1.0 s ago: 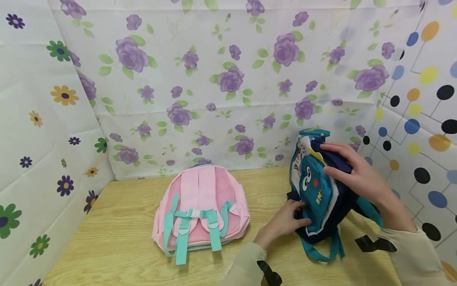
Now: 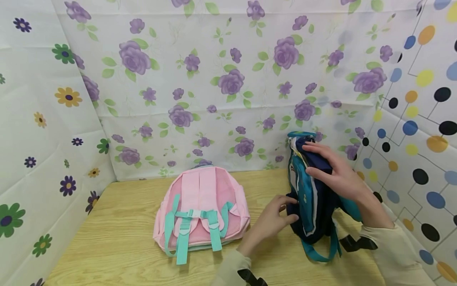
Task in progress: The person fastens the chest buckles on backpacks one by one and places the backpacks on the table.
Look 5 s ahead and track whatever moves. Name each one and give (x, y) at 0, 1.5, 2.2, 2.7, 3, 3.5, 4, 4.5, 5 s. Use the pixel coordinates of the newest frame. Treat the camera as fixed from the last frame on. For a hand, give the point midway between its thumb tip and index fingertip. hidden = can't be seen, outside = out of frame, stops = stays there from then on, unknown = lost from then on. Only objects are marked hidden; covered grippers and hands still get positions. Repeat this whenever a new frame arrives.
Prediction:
navy and teal backpack: (314, 189) (291, 190) (278, 193) (276, 195) (279, 195) (285, 199) (289, 200) (295, 203) (296, 204)
left hand: (293, 206) (259, 177) (242, 179) (234, 184) (234, 188) (241, 198) (247, 204) (255, 210) (257, 211)
right hand: (300, 157) (269, 163) (250, 176) (242, 186) (241, 193) (249, 199) (269, 195) (292, 187) (305, 184)

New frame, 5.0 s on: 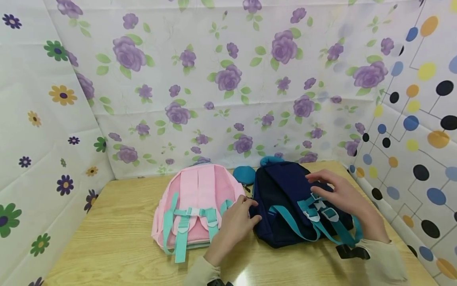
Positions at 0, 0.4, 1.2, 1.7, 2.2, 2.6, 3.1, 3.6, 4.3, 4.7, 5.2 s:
left hand: (256, 208) (263, 201) (282, 191) (295, 190) (306, 192) (310, 195) (304, 195) (295, 199) (285, 203) stops
right hand: (304, 182) (309, 183) (312, 190) (313, 194) (317, 198) (316, 200) (315, 201) (314, 201) (312, 202) (312, 201) (304, 205)

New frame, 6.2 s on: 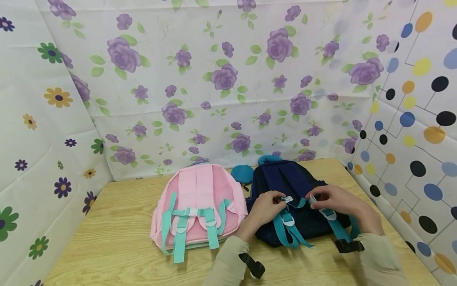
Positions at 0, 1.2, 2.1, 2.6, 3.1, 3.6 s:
right hand: (304, 200) (302, 183) (295, 195) (293, 198) stops

